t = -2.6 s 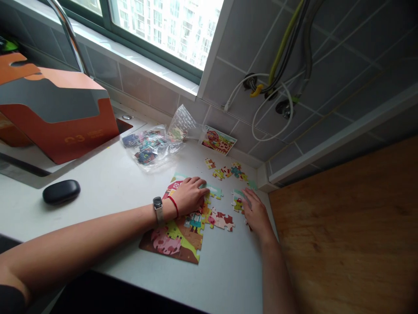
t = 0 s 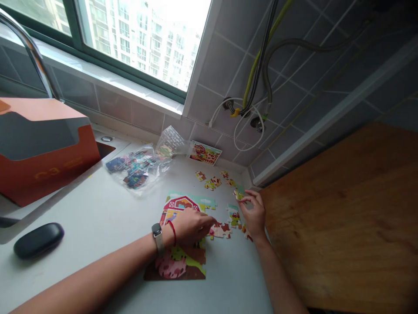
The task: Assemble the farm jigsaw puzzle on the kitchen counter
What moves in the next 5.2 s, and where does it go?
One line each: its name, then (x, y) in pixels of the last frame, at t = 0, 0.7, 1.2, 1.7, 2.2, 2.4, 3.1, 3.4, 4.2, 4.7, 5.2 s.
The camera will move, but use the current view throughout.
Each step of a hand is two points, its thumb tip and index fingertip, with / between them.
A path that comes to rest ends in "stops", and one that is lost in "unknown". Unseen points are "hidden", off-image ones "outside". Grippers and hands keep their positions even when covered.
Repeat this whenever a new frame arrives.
green field puzzle piece: (239, 193) (219, 206) (218, 204) (247, 224) (237, 237) (236, 233) (234, 227) (235, 229) (235, 220) (223, 212) (225, 213)
left hand: (209, 225)/(214, 226) (219, 210)/(212, 217) (218, 212)/(216, 217) (217, 238)/(214, 245) (213, 244)/(214, 248) (212, 244)/(211, 247) (210, 245)/(214, 245) (208, 246)/(215, 243) (209, 244)/(216, 242) (214, 240)/(218, 242) (217, 218)/(224, 211)
right hand: (240, 198)/(241, 202) (226, 219)/(225, 216) (229, 223)/(225, 223) (252, 231)/(251, 228) (240, 240)/(238, 234) (239, 237)/(236, 230) (239, 231)/(236, 227) (235, 238)/(233, 228) (235, 229)/(236, 221) (235, 209)/(229, 206) (234, 222)/(228, 211)

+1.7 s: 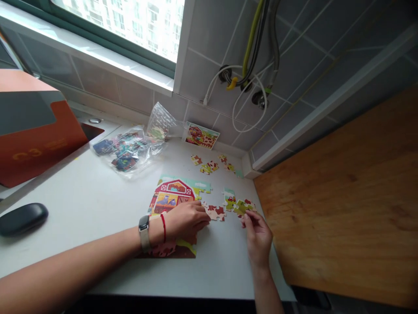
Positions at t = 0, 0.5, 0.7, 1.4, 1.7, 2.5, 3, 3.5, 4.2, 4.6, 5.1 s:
green field puzzle piece: (242, 208) (231, 220) (230, 216) (229, 210) (230, 212) (229, 203) (218, 196) (220, 196) (224, 200) stops
left hand: (208, 221)/(206, 227) (205, 226)/(206, 230) (204, 226)/(203, 229) (202, 227)/(206, 227) (200, 228)/(208, 225) (200, 226)/(209, 224) (206, 222)/(210, 224) (212, 201)/(219, 195) (218, 204)/(221, 203) stops
right hand: (246, 215)/(246, 212) (233, 223)/(232, 217) (233, 220)/(230, 214) (233, 214)/(231, 210) (229, 221)/(228, 212) (229, 212)/(230, 205) (231, 193)/(225, 190) (229, 205)/(224, 195) (229, 204)/(226, 193) (230, 203)/(227, 193) (232, 200)/(226, 192)

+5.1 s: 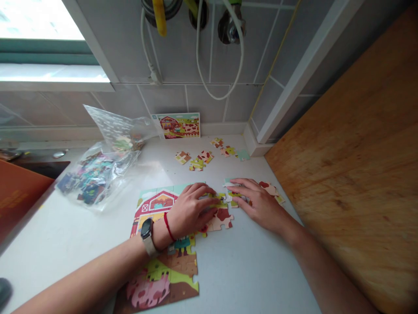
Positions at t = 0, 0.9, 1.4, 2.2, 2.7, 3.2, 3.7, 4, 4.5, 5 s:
left hand: (216, 207)/(221, 202) (206, 199)/(219, 198) (199, 204)/(217, 201) (214, 210)/(220, 212) (214, 211)/(219, 212) (214, 211)/(223, 209) (219, 215)/(227, 204) (218, 215)/(226, 204) (219, 214)/(226, 203) (164, 206)/(173, 209)
right hand: (235, 196)/(225, 188) (227, 209)/(220, 207) (240, 186)/(232, 181) (236, 206)/(228, 199) (236, 206)/(228, 203) (232, 203)/(223, 201) (231, 203)/(223, 198) (237, 188)/(229, 182) (246, 179)/(241, 177) (249, 165)/(245, 163)

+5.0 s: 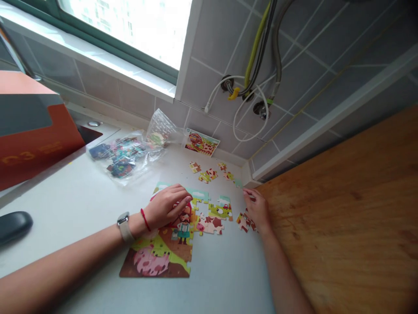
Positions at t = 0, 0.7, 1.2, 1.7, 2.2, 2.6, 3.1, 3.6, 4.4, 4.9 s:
small teal sky puzzle piece: (238, 183) (237, 181) (238, 182) (210, 195) (212, 194) (213, 196) stops
left hand: (189, 198)/(190, 203) (191, 211)/(186, 217) (191, 210)/(186, 215) (191, 210)/(187, 215) (191, 212)/(190, 216) (191, 214)/(190, 216) (192, 215)/(190, 217) (191, 223)/(195, 203) (190, 222)/(196, 204) (213, 221)/(217, 206)
right hand: (244, 192)/(240, 190) (235, 184)/(235, 179) (239, 183)/(239, 182) (213, 197)/(207, 195) (214, 192)/(206, 187) (213, 195)/(207, 189) (214, 202)/(210, 195) (215, 202)/(212, 193) (215, 202)/(211, 194) (241, 204)/(234, 195)

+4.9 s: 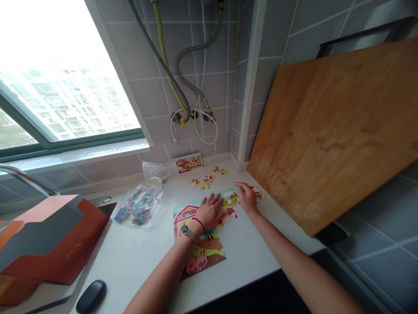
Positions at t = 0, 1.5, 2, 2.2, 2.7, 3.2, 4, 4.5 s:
brown puzzle piece with fence: (194, 182) hidden (192, 182) (192, 182) (210, 201) (232, 241) stops
right hand: (238, 187)/(231, 184) (245, 241)/(241, 249) (244, 242)/(241, 250) (247, 241)/(241, 249) (250, 232)/(242, 229) (240, 243)/(232, 229) (240, 245)/(231, 234) (247, 244)/(234, 236)

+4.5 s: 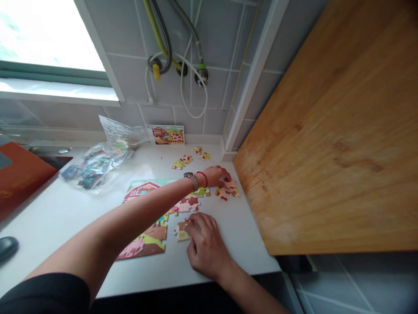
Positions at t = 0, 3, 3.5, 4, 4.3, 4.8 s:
yellow-green puzzle piece: (178, 165) (176, 166) (176, 187) (176, 191) (175, 191) (173, 192)
pink and brown cow puzzle piece: (228, 183) (218, 172) stops
left hand: (223, 185)/(229, 183) (178, 166)/(177, 162) (179, 190)/(179, 185) (167, 205)/(174, 197) stops
right hand: (194, 243)/(183, 230) (187, 237)/(181, 237) (187, 235)/(181, 236) (189, 231)/(179, 228) (183, 199)/(178, 195) (180, 189)/(179, 189)

